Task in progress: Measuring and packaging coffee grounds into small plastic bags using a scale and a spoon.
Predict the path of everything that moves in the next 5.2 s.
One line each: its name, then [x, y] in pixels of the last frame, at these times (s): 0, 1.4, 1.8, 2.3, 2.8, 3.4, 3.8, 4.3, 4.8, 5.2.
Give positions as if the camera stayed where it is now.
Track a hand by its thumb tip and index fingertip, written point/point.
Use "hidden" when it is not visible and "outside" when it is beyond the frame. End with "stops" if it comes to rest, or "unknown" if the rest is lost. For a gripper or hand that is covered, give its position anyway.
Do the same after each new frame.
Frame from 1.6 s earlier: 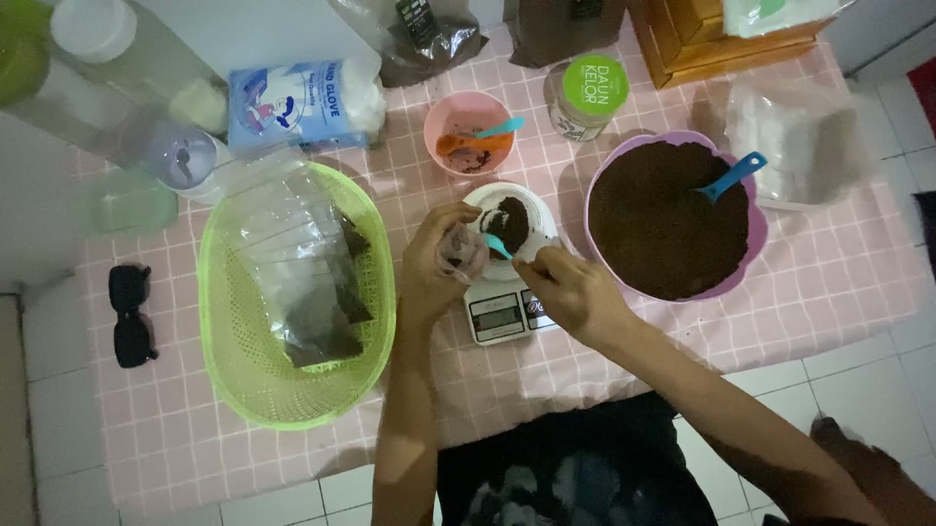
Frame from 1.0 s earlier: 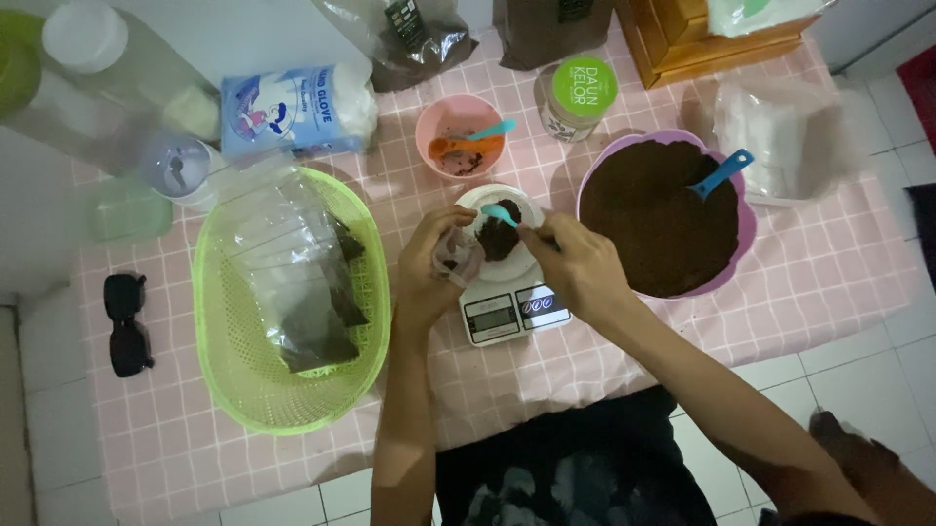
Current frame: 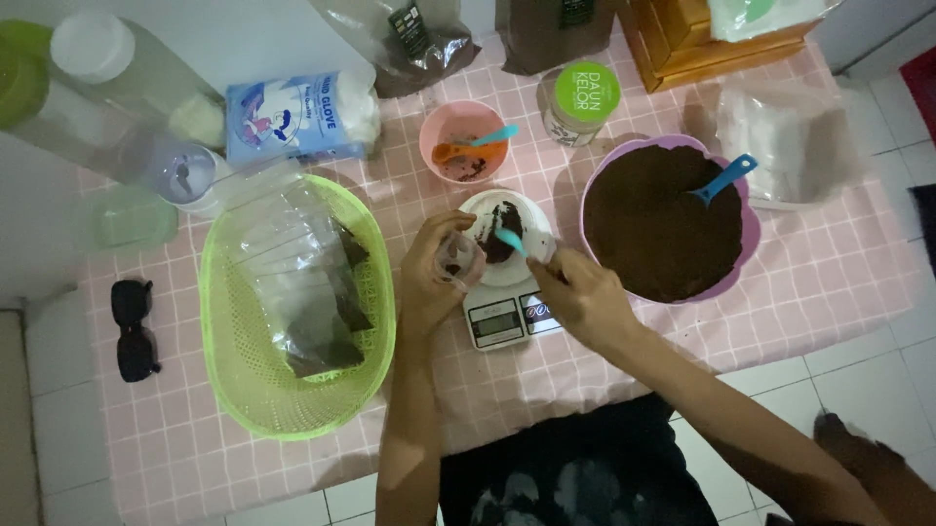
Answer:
teal plastic spoon: [515, 243] [537, 244] [494, 260] [519, 225] [500, 248] [507, 240] [513, 222] [516, 251] [491, 254] [499, 242]
left hand: [486, 253]/[471, 220] [481, 252]/[459, 218] [479, 259]/[462, 224] [465, 245]/[449, 222] [471, 238]/[453, 215] [467, 244]/[456, 212] [475, 244]/[463, 217] [478, 244]/[469, 216] [472, 245]/[463, 212] [466, 244]/[452, 211]
right hand: [540, 270]/[537, 273] [546, 249]/[541, 239] [489, 260]/[490, 253] [521, 228]/[524, 226] [523, 258]/[513, 257] [533, 253]/[523, 249] [533, 255]/[527, 250] [525, 265]/[520, 268] [505, 264]/[499, 265] [514, 251]/[510, 247]

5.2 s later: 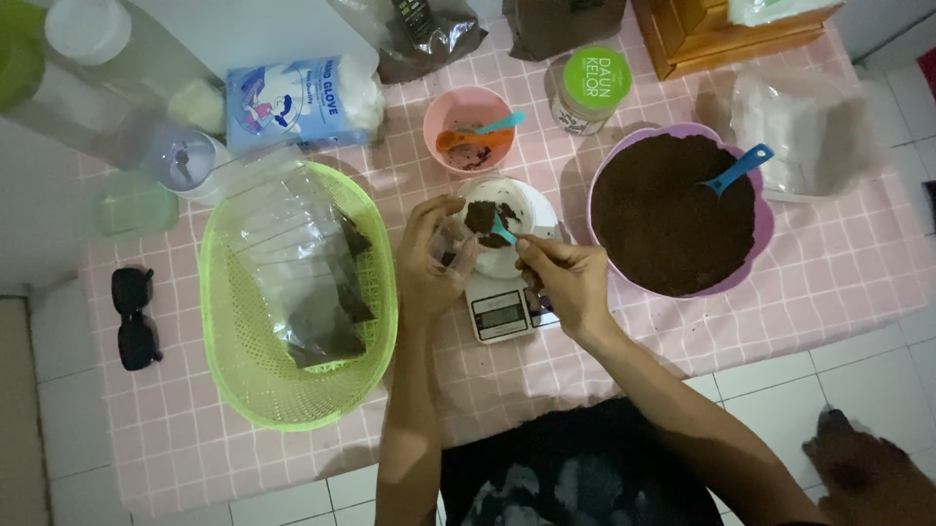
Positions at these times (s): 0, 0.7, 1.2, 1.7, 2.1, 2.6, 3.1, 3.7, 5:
teal plastic spoon: [506, 234] [520, 244] [500, 251] [470, 234] [712, 210] [724, 200] [721, 209] stops
small clear plastic bag: [452, 250] [454, 245] [454, 247] [456, 248] [451, 244] [443, 239] [440, 243] [449, 250] [665, 176]
clear plastic weighing cup: [494, 213] [494, 213] [494, 213] [494, 213] [494, 213] [494, 213] [489, 214] [675, 177] [797, 148]
left hand: [472, 235]/[459, 201] [481, 240]/[457, 203] [481, 252]/[460, 210] [479, 242]/[461, 213] [478, 239]/[461, 211] [469, 232]/[449, 208] [468, 232]/[450, 219] [481, 246]/[454, 220] [687, 201]/[674, 155]
right hand: [521, 243]/[517, 238] [532, 248]/[524, 247] [505, 252]/[495, 252] [487, 233]/[491, 227] [741, 183]/[755, 218] [684, 189]/[744, 161] [466, 251]/[498, 165] [646, 231]/[691, 118] [703, 217]/[795, 89]

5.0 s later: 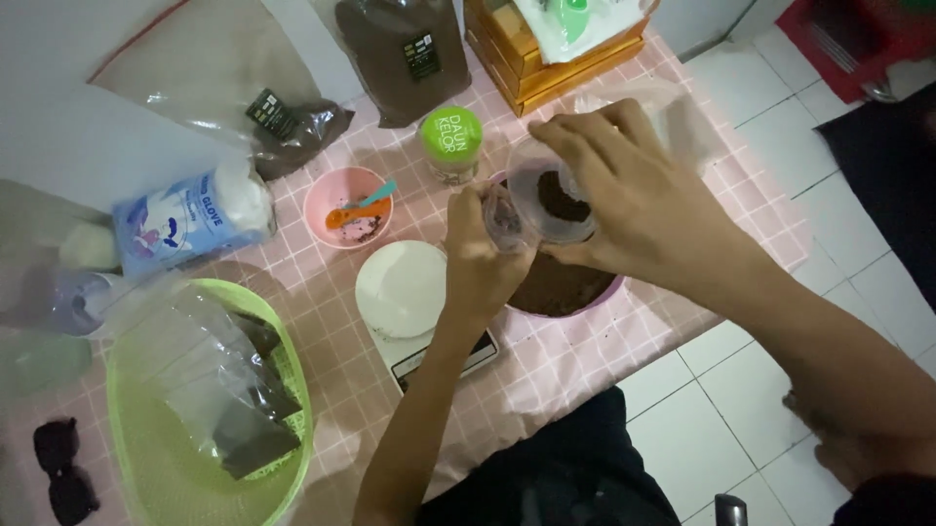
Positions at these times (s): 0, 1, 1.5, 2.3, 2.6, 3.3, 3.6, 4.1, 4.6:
small clear plastic bag: [503, 218] hidden hidden [426, 250] [352, 329] [314, 368] [319, 372] [324, 365] [343, 364]
clear plastic weighing cup: [556, 190] [497, 173] [488, 178] [479, 197] [379, 275] [288, 324] stops
left hand: [530, 234]/[503, 199] [495, 189]/[494, 170] [469, 173]/[485, 171] [462, 241]/[393, 198] [388, 307]/[305, 285] [377, 371]/[281, 355] [373, 376]/[275, 351] [371, 370]/[275, 347] [321, 377]/[314, 356]
right hand: [525, 254]/[543, 140] [500, 196]/[455, 178] [508, 199]/[458, 199] [470, 255]/[484, 115] [392, 307]/[395, 209] [382, 367]/[358, 323] [350, 401]/[337, 379] [345, 375]/[344, 360] [362, 348]/[357, 349]

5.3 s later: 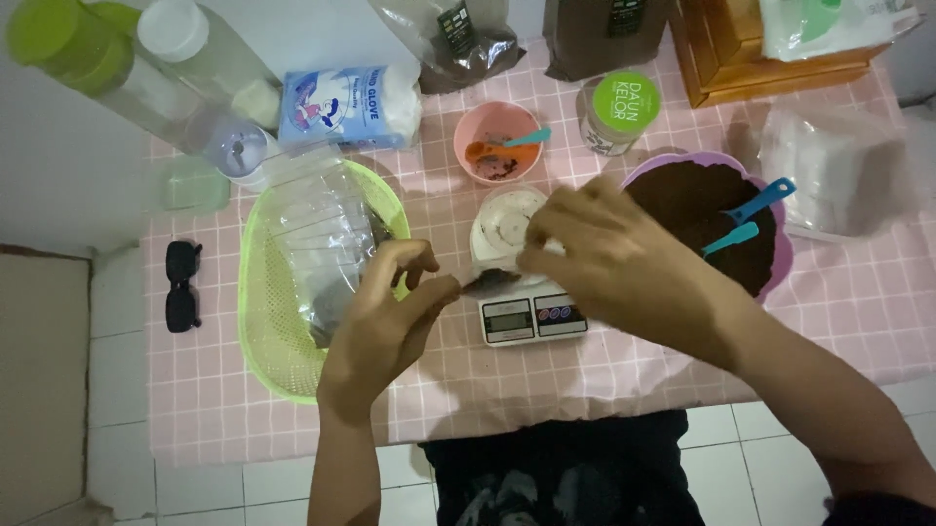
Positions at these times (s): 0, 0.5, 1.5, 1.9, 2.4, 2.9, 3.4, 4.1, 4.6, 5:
small clear plastic bag: [488, 275] [480, 267] [466, 263] [476, 261] [518, 246] [480, 207] [465, 204] [465, 214] [473, 239] [365, 277]
left hand: [452, 287]/[454, 278] [449, 267]/[445, 265] [482, 259]/[462, 214] [472, 261]/[452, 222] [391, 263]/[353, 241] [491, 260]/[476, 233] [490, 260]/[471, 237] [470, 260]/[455, 250] [473, 280]/[445, 248] [374, 300]/[358, 279]
right hand: [554, 255]/[524, 266] [511, 255]/[512, 248] [503, 249]/[494, 202] [503, 255]/[512, 214] [548, 228]/[579, 191] [511, 156]/[535, 146] [502, 262]/[502, 226] [499, 263]/[501, 214] [488, 279]/[489, 240] [390, 294]/[388, 255]

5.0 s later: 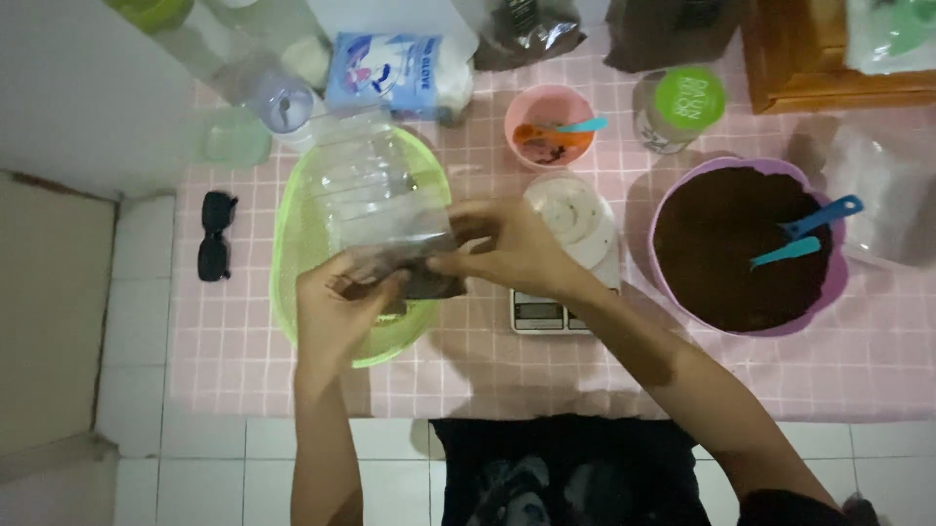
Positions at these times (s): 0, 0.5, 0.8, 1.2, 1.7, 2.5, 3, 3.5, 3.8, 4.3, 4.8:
small clear plastic bag: [405, 251] [348, 269] [358, 275] [369, 257] stops
blue measuring scoop: [822, 216] [822, 216] [822, 216] [822, 216] [822, 216] [789, 196] [705, 246] [717, 259] [753, 199] [737, 204] [706, 213]
left hand: [412, 276]/[398, 253] [333, 279]/[331, 271] [337, 275]/[328, 265] [416, 272]/[407, 262] [496, 219]/[490, 204] [483, 179]/[491, 188] [470, 190]/[476, 190] [461, 191]/[471, 191] [465, 192]/[475, 192] [474, 187]/[483, 191] [473, 191]/[481, 192]
right hand: [431, 271]/[431, 232] [362, 276]/[363, 268] [367, 278]/[368, 270] [499, 230]/[497, 206] [886, 198]/[922, 187] [782, 206]/[794, 202] [700, 275]/[706, 265] [722, 258]/[726, 255] [763, 190]/[770, 184] [741, 197]/[748, 193] [710, 204]/[710, 207]

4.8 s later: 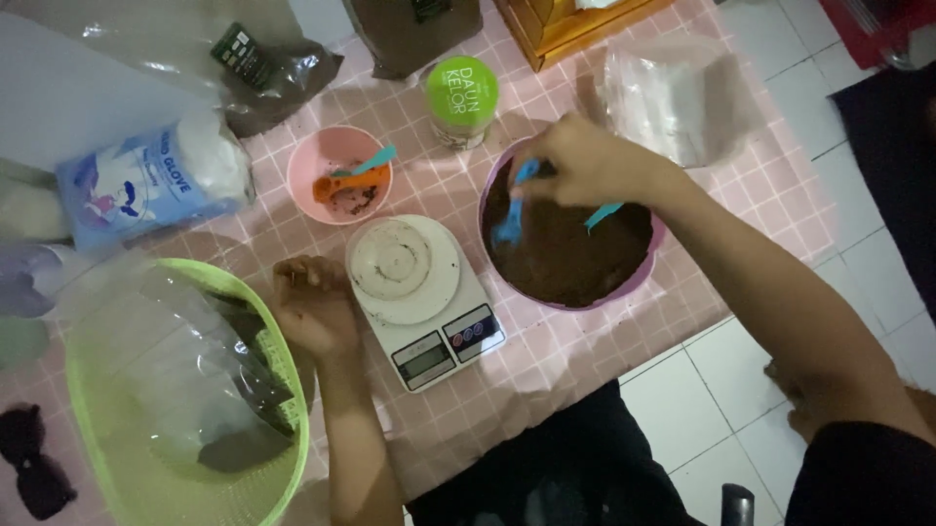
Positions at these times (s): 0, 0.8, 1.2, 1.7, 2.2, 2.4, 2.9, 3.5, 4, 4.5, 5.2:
blue measuring scoop: [516, 206] [564, 177] [586, 204] [574, 205] [566, 168] [595, 244] [547, 179] [536, 177] [580, 173] [546, 214] [547, 193]
right hand: [515, 196]/[519, 196] [561, 174]/[579, 167] [583, 188]/[588, 178] [576, 195]/[575, 191] [574, 159]/[576, 152] [599, 241]/[583, 230] [543, 178]/[551, 162] [536, 172]/[545, 166] [584, 193]/[586, 188] [554, 236]/[568, 237] [558, 228]/[563, 216]

